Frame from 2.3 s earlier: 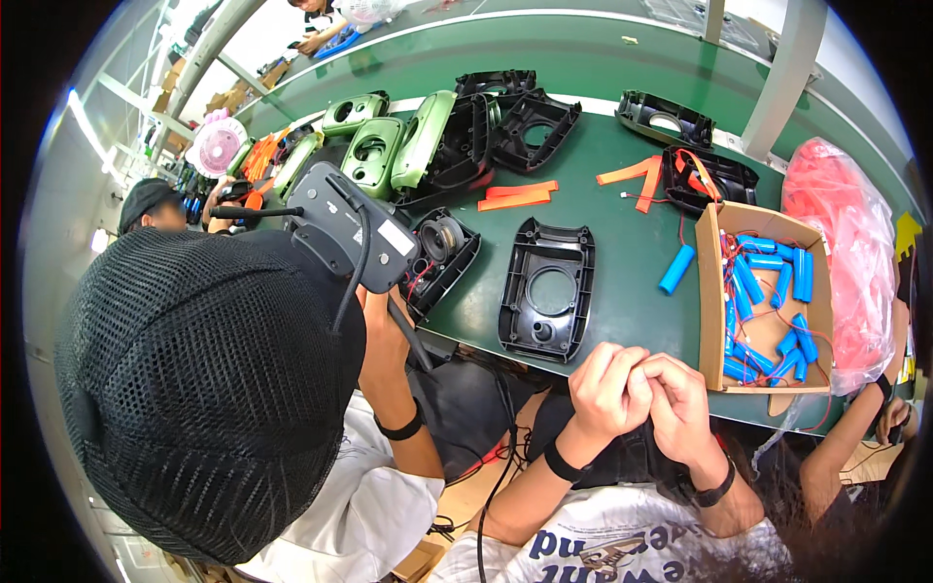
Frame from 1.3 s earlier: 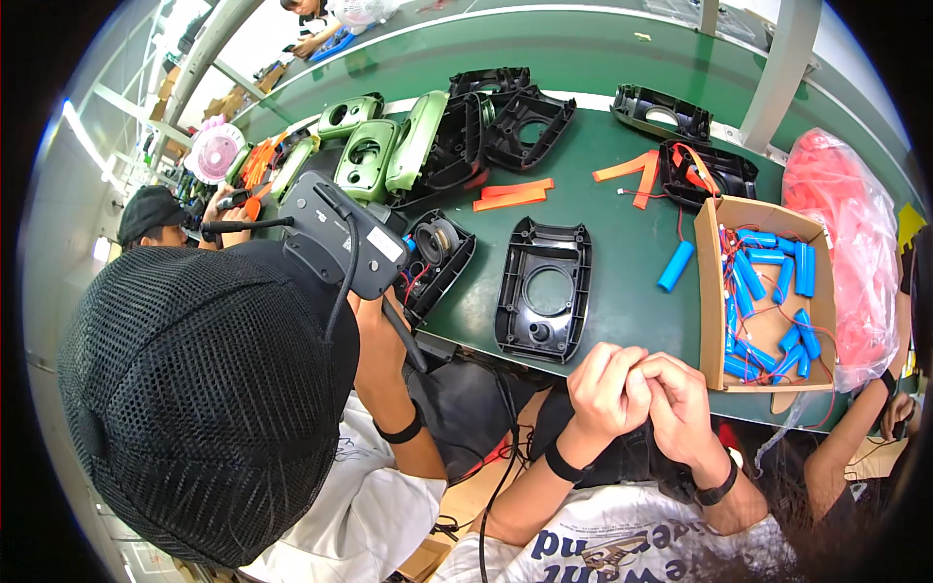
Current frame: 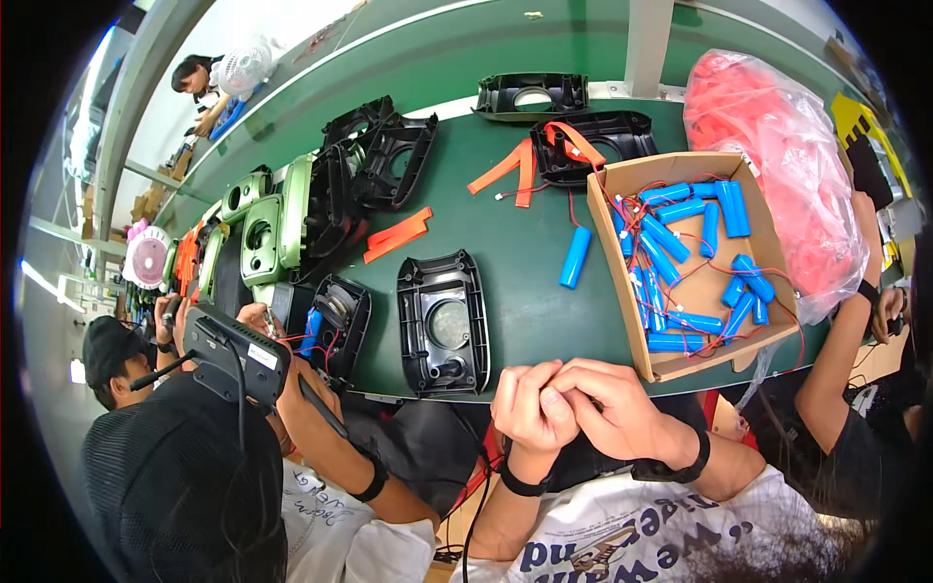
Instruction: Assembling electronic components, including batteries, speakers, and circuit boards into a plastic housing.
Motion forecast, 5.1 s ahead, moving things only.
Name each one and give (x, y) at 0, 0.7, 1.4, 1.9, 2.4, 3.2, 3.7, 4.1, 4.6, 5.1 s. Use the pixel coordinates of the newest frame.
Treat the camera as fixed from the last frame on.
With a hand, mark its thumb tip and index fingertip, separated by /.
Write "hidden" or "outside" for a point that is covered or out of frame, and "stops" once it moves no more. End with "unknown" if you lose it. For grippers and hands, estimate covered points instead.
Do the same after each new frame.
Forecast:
black and yellow cutting pliers: (318, 404) (318, 404) (318, 404) (318, 404) (318, 404) (478, 452) (576, 335) (535, 321) (528, 301) (526, 271)
left hand: (555, 379)/(553, 360) (557, 375)/(557, 358) (559, 375)/(559, 358) (559, 373)/(558, 357) (560, 373)/(559, 357) (572, 364)/(567, 352) (569, 417)/(548, 376) (537, 421)/(536, 385) (551, 371)/(521, 354) (544, 383)/(514, 333)

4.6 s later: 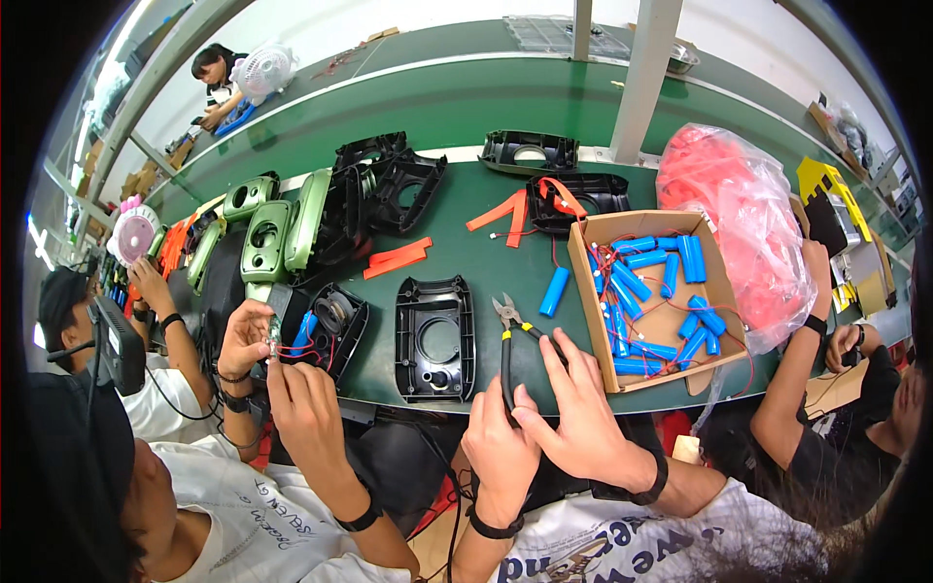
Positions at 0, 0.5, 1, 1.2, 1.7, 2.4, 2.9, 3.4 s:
black and yellow cutting pliers: (515, 325) (514, 300) stops
blue battery with red wire: (554, 290) (554, 290) (553, 289) (540, 295) (635, 404) (555, 390) (554, 386) hidden
left hand: (528, 391)/(501, 375) (521, 400)/(500, 352) (553, 325)/(553, 299) (534, 326)/(544, 306) (615, 424)/(627, 416) (546, 410)/(548, 409) (545, 405)/(531, 401) (575, 397)/(572, 383)
right hand: (517, 415)/(550, 340) (524, 418)/(528, 367) (627, 427)/(624, 417) (661, 387)/(658, 376) (670, 390)/(644, 373) (666, 360)/(648, 352) (673, 366)/(659, 343) (675, 326)/(687, 288)

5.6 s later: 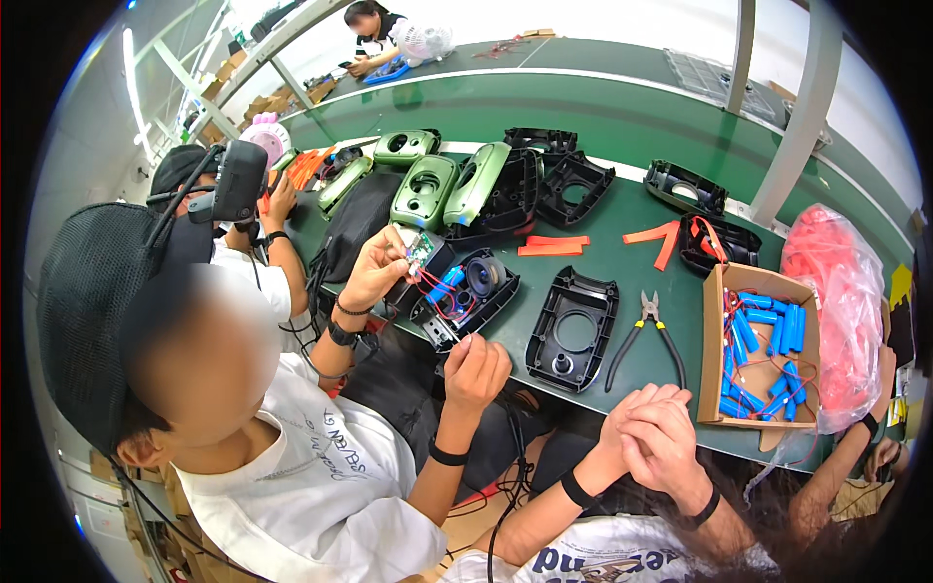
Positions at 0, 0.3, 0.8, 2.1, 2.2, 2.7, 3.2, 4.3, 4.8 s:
round speaker driver: (485, 274) (485, 274) (485, 274) (485, 274) (485, 274) (485, 274) (536, 263) (548, 289) (572, 294)
black housing with battery and circuit board: (466, 299) (466, 299) (466, 299) (466, 299) (466, 299) (466, 299) (528, 297) (548, 320) (548, 320)
black housing shell with round hole: (571, 329) (571, 329) (571, 329) (571, 329) (571, 329) (571, 329) (628, 318) (615, 318) (628, 322)
left hand: (468, 336)/(467, 322) (610, 392)/(612, 367) (618, 424)/(626, 414) (614, 406)/(573, 340) (613, 411)/(591, 336) (532, 322)/(486, 265) (538, 339)/(487, 286) (528, 293)/(528, 273) (512, 313)/(515, 279)
right hand: (625, 438)/(626, 428) (626, 439)/(627, 430) (652, 406)/(650, 384) (637, 405)/(632, 354) (633, 409)/(631, 361) (609, 392)/(624, 349) (617, 398)/(630, 362) (617, 393)/(627, 354) (623, 400)/(640, 361)

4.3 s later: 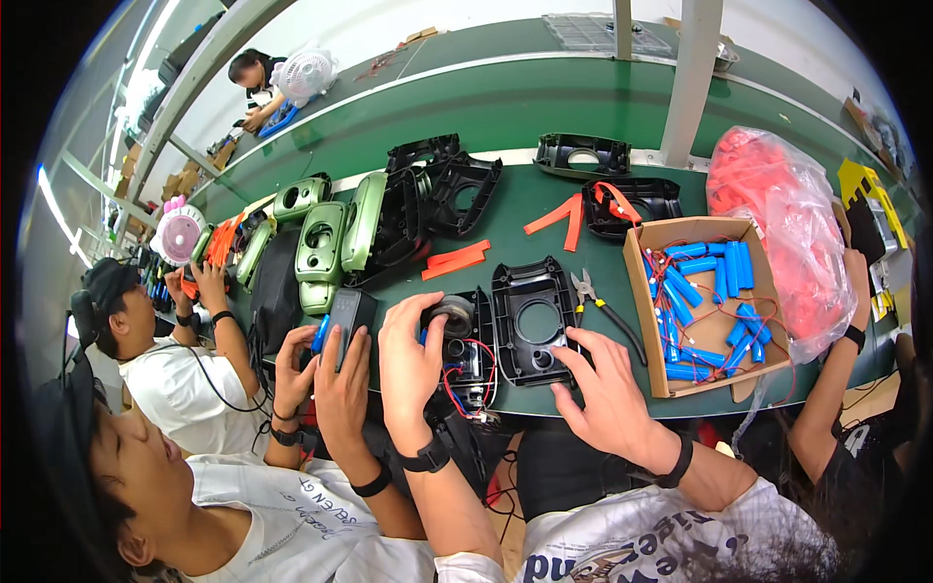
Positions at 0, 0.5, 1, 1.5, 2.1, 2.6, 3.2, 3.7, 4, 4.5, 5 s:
round speaker driver: (450, 316) (464, 332) (587, 400) (559, 381) (491, 339) (484, 333) (485, 347) (502, 346) (508, 329) (496, 337) (509, 336)
left hand: (449, 314)/(444, 294) (427, 346)/(415, 316) (561, 399)/(538, 390) (570, 411)/(569, 399) (573, 392)/(569, 367) (565, 396)/(564, 380) (508, 356)/(509, 354) (485, 351)/(489, 344) (516, 360)/(516, 349) (541, 387)/(534, 367) (542, 393)/(540, 374)
right hand: (565, 386)/(564, 347) (570, 394)/(575, 353) (595, 421)/(584, 358) (594, 366)/(566, 326) (538, 334)/(541, 282) (537, 339)/(539, 287) (559, 325)/(524, 288) (578, 338)/(524, 321) (569, 334)/(533, 313) (552, 336)/(531, 290) (551, 333)/(538, 291)

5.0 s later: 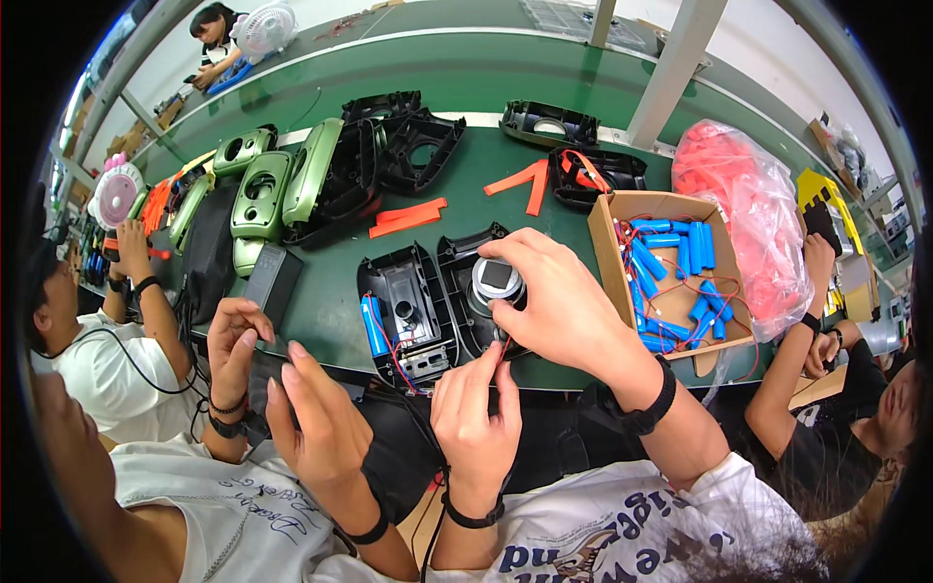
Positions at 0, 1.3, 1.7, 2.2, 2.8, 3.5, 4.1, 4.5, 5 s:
round speaker driver: (497, 283) (486, 288) (484, 285) (479, 292) (481, 290) (487, 285) (492, 286) (489, 286) (474, 291)
left hand: (497, 366)/(496, 346) (472, 353)/(452, 321) (520, 373)/(509, 355) (508, 365)/(501, 347) (500, 360)/(500, 347) (501, 358)/(503, 345) (524, 352)/(509, 341) (520, 354)/(507, 341) (508, 361)/(496, 344)
right hand: (506, 300)/(493, 253) (473, 309)/(493, 265) (471, 308)/(490, 262) (492, 309)/(480, 269) (497, 303)/(480, 268) (504, 298)/(483, 265) (503, 297)/(481, 266) (500, 298)/(482, 268) (490, 296)/(474, 267)

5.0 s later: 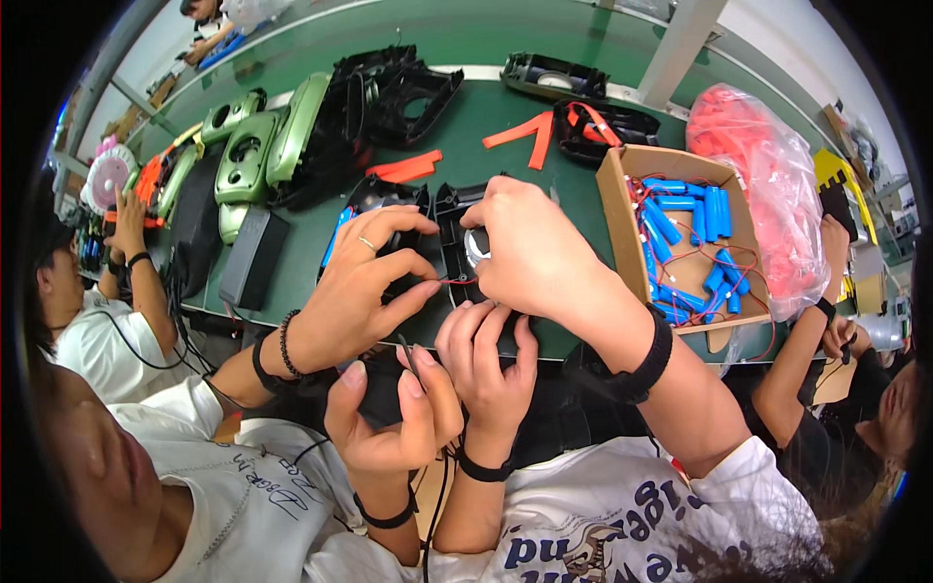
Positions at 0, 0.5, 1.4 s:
black housing shell with round hole: (469, 252) (506, 248) (506, 248)
left hand: (513, 325)/(499, 307) (428, 291)/(428, 266) (549, 366)/(541, 351)
right hand: (494, 253)/(478, 222) (552, 331)/(555, 313) (554, 380)/(558, 374)

